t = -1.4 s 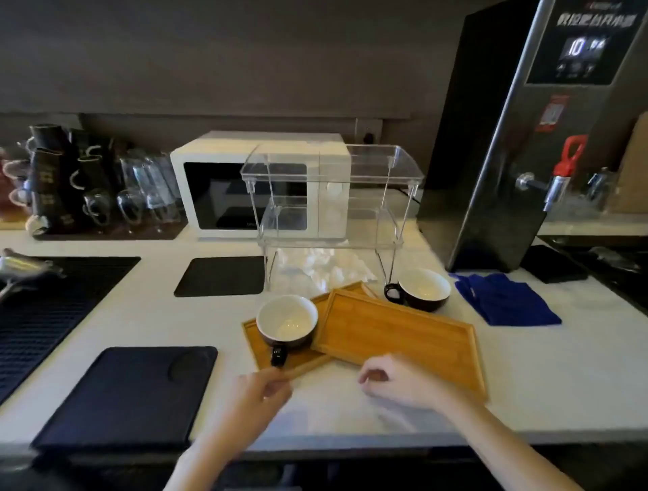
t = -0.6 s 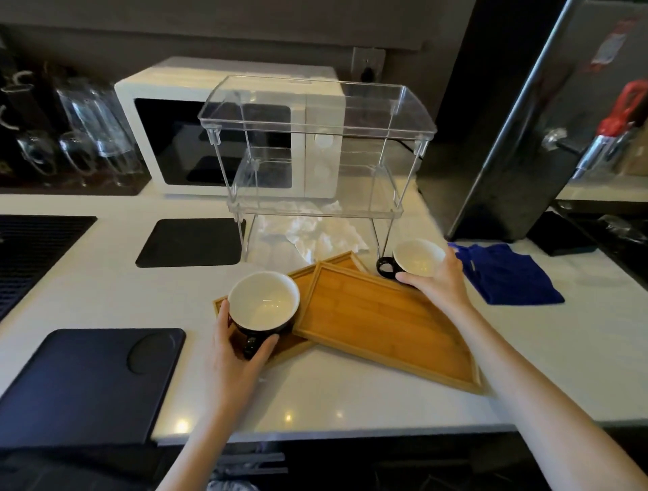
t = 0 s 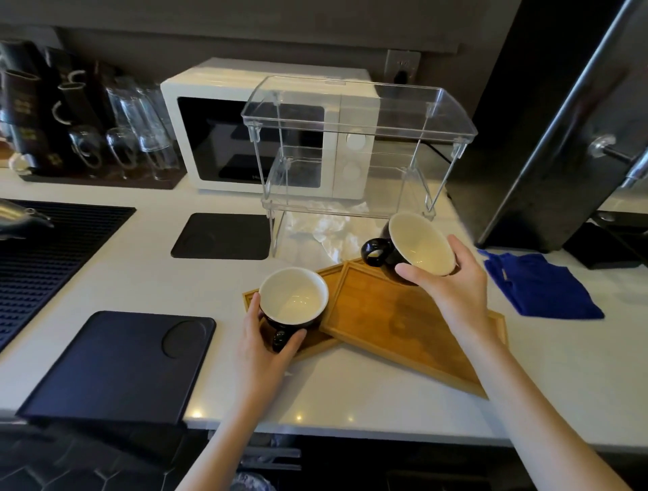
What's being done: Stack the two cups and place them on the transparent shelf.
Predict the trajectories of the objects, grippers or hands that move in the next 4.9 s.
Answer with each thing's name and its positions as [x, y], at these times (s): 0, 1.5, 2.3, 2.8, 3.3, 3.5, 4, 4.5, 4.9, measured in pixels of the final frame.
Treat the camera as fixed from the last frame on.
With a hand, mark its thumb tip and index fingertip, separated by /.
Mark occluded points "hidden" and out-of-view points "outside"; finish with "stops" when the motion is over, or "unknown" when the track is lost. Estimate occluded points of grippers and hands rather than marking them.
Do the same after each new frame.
black cup with white interior: [294, 303] [288, 325] [339, 245] [380, 201] [381, 188] [382, 190] [385, 189] [397, 169] [399, 163]
black cup with white interior: [415, 250] [289, 287] [346, 198] [392, 157] [392, 149] [389, 152] [393, 150] [404, 133] [406, 127]
left hand: [306, 334]/[261, 289] [303, 331]/[275, 300] [342, 256]/[317, 212] [378, 210]/[366, 175] [369, 199]/[356, 167] [372, 196]/[350, 162] [383, 194]/[363, 163] [393, 175]/[384, 154] [393, 165]/[388, 145]
right hand: [399, 266]/[426, 240] [286, 313]/[313, 260] [361, 225]/[362, 195] [398, 177]/[399, 160] [392, 170]/[404, 146] [438, 173]/[436, 162] [431, 193]/[423, 197] stops

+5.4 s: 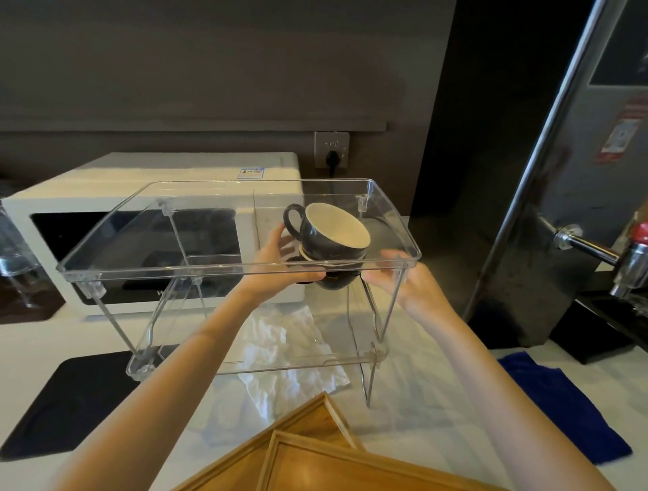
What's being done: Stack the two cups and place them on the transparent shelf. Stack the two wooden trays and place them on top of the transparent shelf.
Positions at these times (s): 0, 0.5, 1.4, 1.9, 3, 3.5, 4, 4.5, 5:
rectangular wooden tray: [364, 473] [364, 473] [364, 473] [364, 473] [364, 473] outside outside [255, 487] [249, 474]
left hand: [321, 270]/[298, 222] [324, 259]/[295, 214] [321, 267]/[296, 224] [309, 253]/[292, 216] [287, 368]/[291, 360] outside outside outside outside
right hand: [360, 273]/[372, 255] [335, 244]/[352, 224] [350, 241]/[345, 233] [366, 242]/[349, 241] [427, 376]/[422, 376] outside outside [368, 463]/[360, 432] [360, 462]/[359, 432]

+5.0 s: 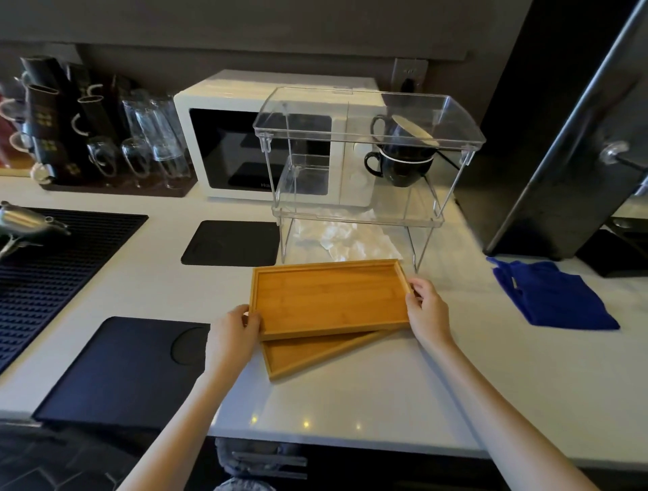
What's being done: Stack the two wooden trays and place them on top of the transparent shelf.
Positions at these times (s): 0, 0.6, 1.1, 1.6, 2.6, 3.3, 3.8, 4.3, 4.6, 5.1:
rectangular wooden tray: [330, 299] [336, 307] [367, 230] [388, 92] [365, 112] [364, 116] [368, 113] [361, 116] stops
rectangular wooden tray: [316, 348] [320, 387] [330, 353] [361, 120] [353, 116] [356, 134] [356, 136] [358, 139] stops
left hand: [253, 307]/[254, 312] [251, 317]/[257, 309] [243, 244]/[245, 224] [265, 62]/[261, 56] [277, 79]/[280, 82] [291, 74]/[292, 77] [308, 120]/[304, 89] [295, 119]/[296, 93] [294, 120]/[293, 99] [287, 115]/[272, 97]
right hand: [410, 292]/[410, 279] [425, 315]/[424, 302] [510, 246]/[509, 227] [541, 70]/[528, 70] [447, 71]/[443, 90] [422, 94]/[426, 83] [420, 126]/[417, 97] [427, 126]/[420, 102] [429, 125]/[421, 104] [452, 127]/[458, 103]

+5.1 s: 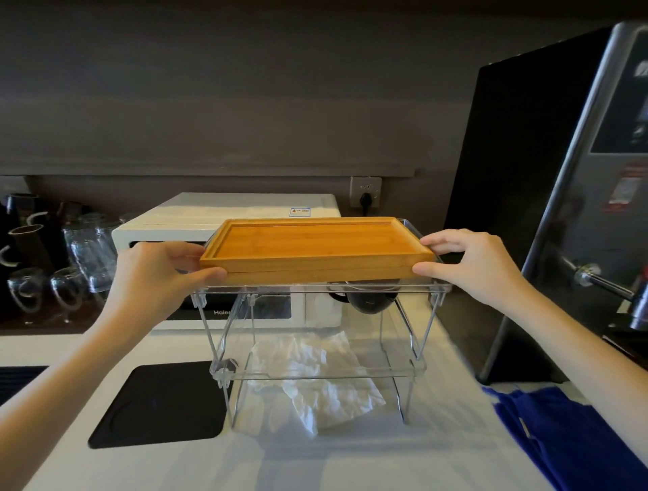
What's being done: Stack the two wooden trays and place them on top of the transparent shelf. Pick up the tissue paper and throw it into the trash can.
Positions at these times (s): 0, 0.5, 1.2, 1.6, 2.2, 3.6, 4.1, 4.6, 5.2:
rectangular wooden tray: [318, 275] [317, 271] [313, 268] [309, 264] [309, 262] [311, 260] [311, 260] [311, 260] hidden
crumpled white tissue: [286, 364] [286, 364] [286, 364] [286, 364] [286, 364] [282, 380] outside outside outside
crumpled white tissue: [337, 391] [337, 391] [337, 391] [337, 391] [337, 391] [340, 369] [340, 446] outside outside
left hand: [223, 267]/[208, 245] [222, 259]/[204, 234] [216, 261]/[205, 236] [215, 257]/[204, 233] [218, 254]/[205, 236] [289, 407]/[288, 396] outside outside outside
right hand: [415, 266]/[417, 238] [414, 263]/[418, 240] [388, 259]/[407, 229] [381, 253]/[398, 226] [380, 253]/[401, 221] [334, 403]/[335, 396] [352, 473]/[345, 470] outside outside

